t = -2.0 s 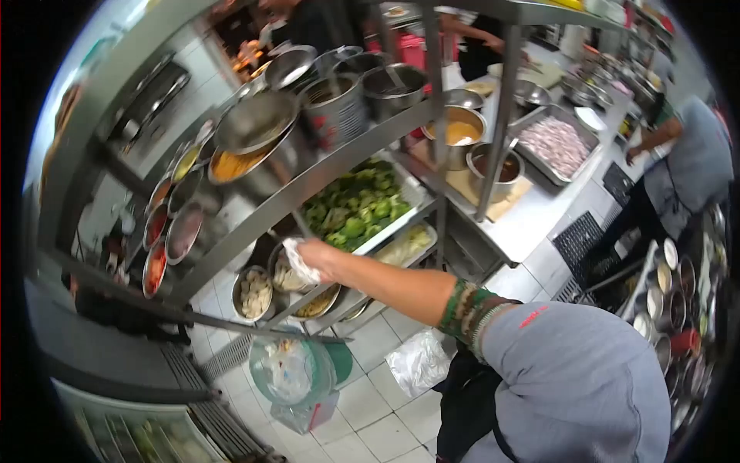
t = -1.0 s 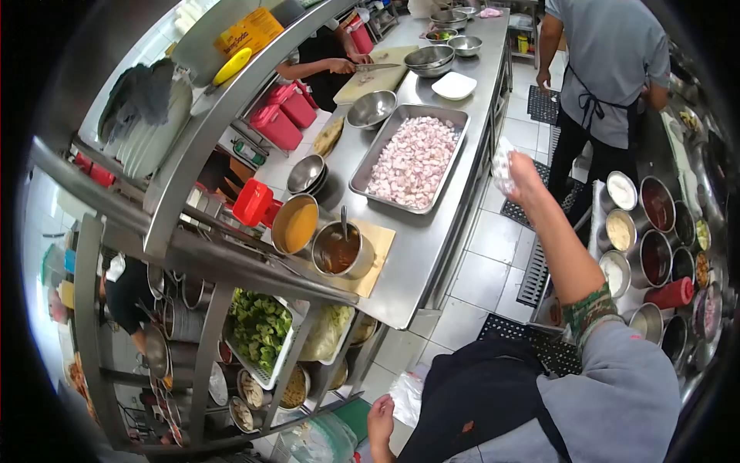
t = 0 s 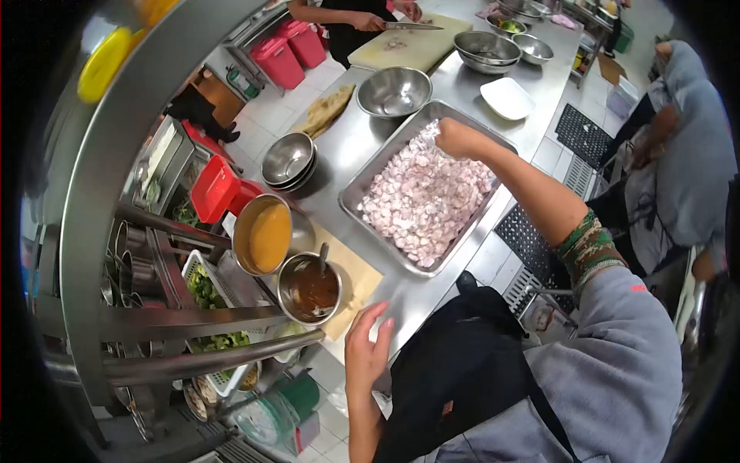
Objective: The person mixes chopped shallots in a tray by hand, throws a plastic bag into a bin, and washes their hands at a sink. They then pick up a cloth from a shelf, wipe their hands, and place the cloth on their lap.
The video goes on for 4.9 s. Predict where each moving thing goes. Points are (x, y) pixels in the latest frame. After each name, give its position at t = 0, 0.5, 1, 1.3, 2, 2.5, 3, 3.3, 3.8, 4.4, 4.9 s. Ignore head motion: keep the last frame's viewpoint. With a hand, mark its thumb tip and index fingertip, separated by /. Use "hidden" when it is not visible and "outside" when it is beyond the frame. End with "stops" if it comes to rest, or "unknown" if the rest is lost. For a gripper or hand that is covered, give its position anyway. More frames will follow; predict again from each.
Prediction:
handful of white flour: (431, 135) (385, 181) (405, 158) (409, 166) (417, 165) (416, 163) hidden hidden hidden hidden hidden
left hand: (390, 324)/(385, 308) (399, 239)/(374, 222) (385, 248)/(365, 233) (394, 236)/(375, 223) (399, 235)/(382, 228) (390, 197)/(371, 197) (384, 202)/(363, 218) (422, 180)/(386, 198) (442, 226)/(415, 192) (409, 211)/(369, 201) (401, 206)/(384, 198)
right hand: (440, 141)/(443, 139) (403, 189)/(397, 190) (418, 155)/(411, 157) (422, 160)/(413, 159) (425, 164)/(423, 163) (432, 161)/(427, 162) (449, 153)/(443, 151) (438, 199)/(435, 183) (458, 204)/(427, 184) (447, 166)/(439, 155) (439, 172)/(431, 157)

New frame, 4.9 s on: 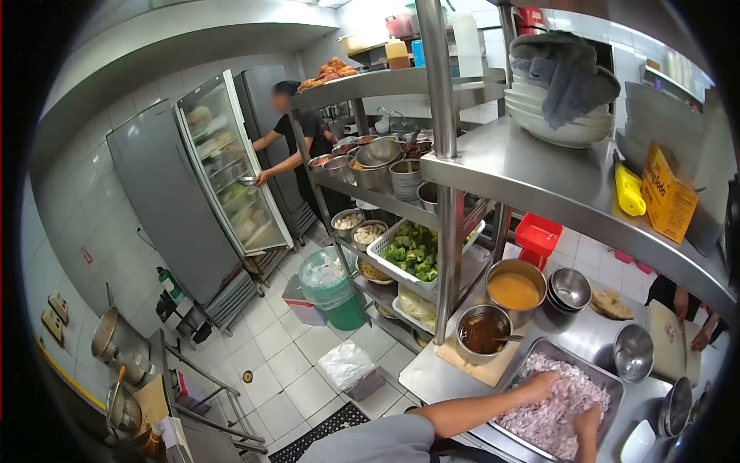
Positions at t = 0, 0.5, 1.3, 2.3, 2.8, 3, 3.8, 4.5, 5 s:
pile of chopped shallots: (558, 405) (555, 407) (555, 400) (559, 400) (554, 404) (553, 404) (548, 408) (545, 411) (542, 410)
left hand: (551, 390)/(555, 376) (567, 396)/(562, 380) (533, 405)/(550, 386) (525, 418)/(539, 390) (545, 395)/(553, 371) (539, 384)/(548, 372) (582, 384)/(578, 380) (552, 386)/(557, 372) (554, 377)/(562, 368)
right hand: (578, 412)/(588, 403) (550, 408)/(559, 400) (559, 425)/(570, 420) (545, 420)/(555, 411) (557, 409)/(571, 399) (568, 413)/(580, 400) (563, 393)/(574, 386) (559, 412)/(564, 405) (564, 394)/(570, 387)

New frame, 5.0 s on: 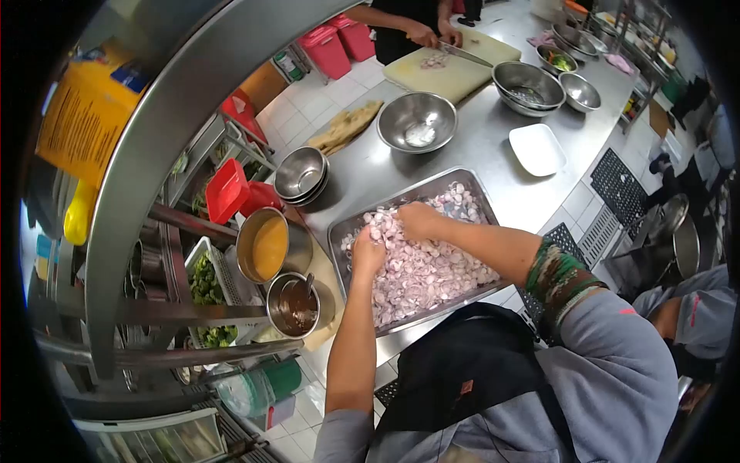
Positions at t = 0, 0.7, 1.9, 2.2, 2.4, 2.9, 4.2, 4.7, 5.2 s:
pile of chopped shallots: (416, 260) (423, 258) (408, 248) (411, 249) (406, 249) (403, 257) (404, 258) (408, 261) (404, 250)
left hand: (380, 241)/(375, 225) (390, 263)/(375, 243) (412, 306)/(370, 278) (409, 290)/(378, 271) (414, 311)/(375, 282) (397, 311)/(361, 288) (395, 284)/(354, 276) (371, 268)/(365, 251) (398, 252)/(382, 250)
right hand: (407, 234)/(403, 222) (439, 234)/(438, 224) (469, 270)/(456, 231) (434, 277)/(438, 255) (431, 300)/(428, 268) (460, 270)/(453, 245) (429, 242)/(426, 200) (424, 232)/(433, 214) (407, 265)/(406, 232)

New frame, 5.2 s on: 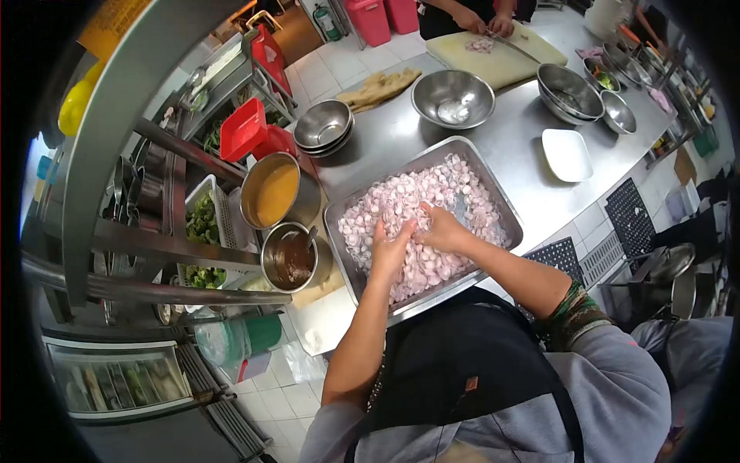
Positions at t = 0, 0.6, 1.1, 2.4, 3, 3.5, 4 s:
pile of chopped shallots: (416, 222) (417, 231) (416, 240) (421, 237) (415, 242) (417, 235) (419, 221)
left hand: (411, 222)/(393, 217) (400, 218)/(382, 204) (397, 201)/(400, 200) (398, 241)/(377, 221) (406, 228)/(393, 213) (428, 262)/(414, 221) (416, 271)/(385, 228)
right hand: (416, 237)/(422, 204) (417, 231)/(415, 190) (403, 225)/(402, 194) (440, 210)/(438, 188) (423, 225)/(422, 206) (443, 254)/(447, 221) (455, 255)/(459, 212)

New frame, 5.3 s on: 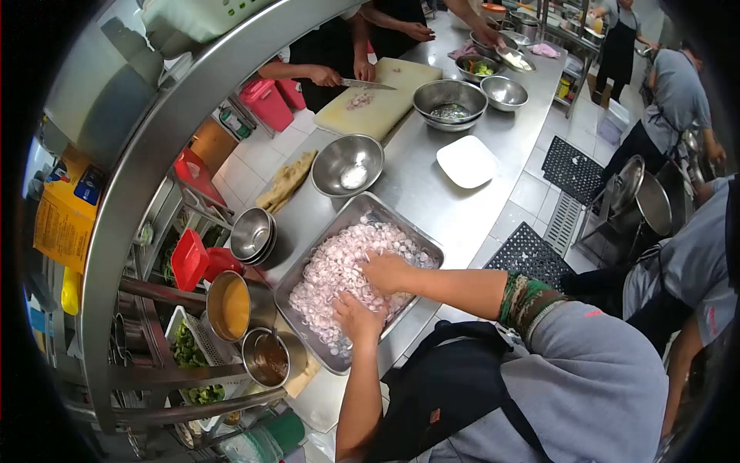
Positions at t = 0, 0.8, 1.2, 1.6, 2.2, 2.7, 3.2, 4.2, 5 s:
pile of chopped shallots: (353, 278) (347, 282) (349, 291) (347, 279) (348, 280) (356, 292) (362, 293) (360, 308) (365, 292)
left hand: (383, 308)/(343, 295) (339, 280)/(330, 283) (316, 311)/(303, 298) (348, 294)/(326, 296) (352, 298)/(331, 295) (319, 294)/(302, 283) (309, 300)/(300, 288) (337, 277)/(334, 270) (321, 294)/(313, 282)
right hand: (379, 287)/(366, 270) (352, 287)/(354, 264) (349, 270)/(350, 264) (370, 292)/(359, 275) (364, 316)/(355, 279) (351, 266)/(339, 255) (363, 251)/(355, 235) (345, 284)/(342, 269) (350, 250)/(352, 249)

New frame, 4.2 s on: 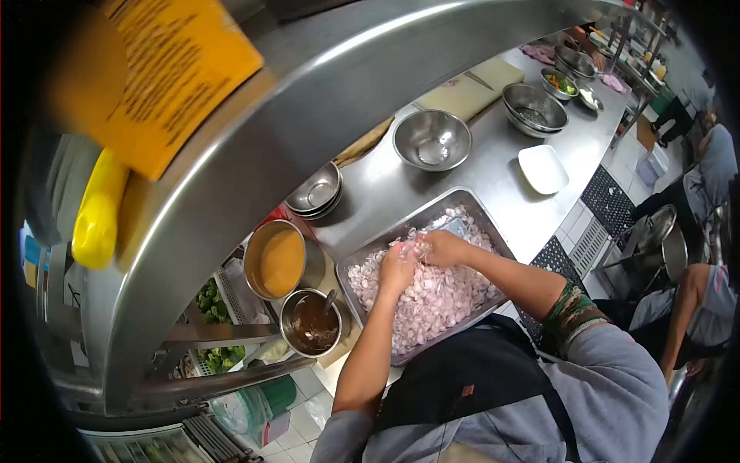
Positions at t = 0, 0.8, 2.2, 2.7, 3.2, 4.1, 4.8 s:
pile of chopped shallots: (425, 287) (439, 273) (436, 282) (434, 280) (430, 280) (430, 274) (423, 264)
left hand: (409, 251)/(404, 244) (394, 266)/(385, 252) (429, 262)/(413, 257) (405, 284)/(388, 280) (409, 266)/(406, 258) (410, 292)/(393, 261) (420, 314)/(384, 283)
right hand: (419, 260)/(415, 244) (433, 227)/(432, 226) (432, 269)/(424, 249) (455, 275)/(448, 241) (434, 265)/(429, 245) (462, 263)/(447, 233) (472, 274)/(464, 244)

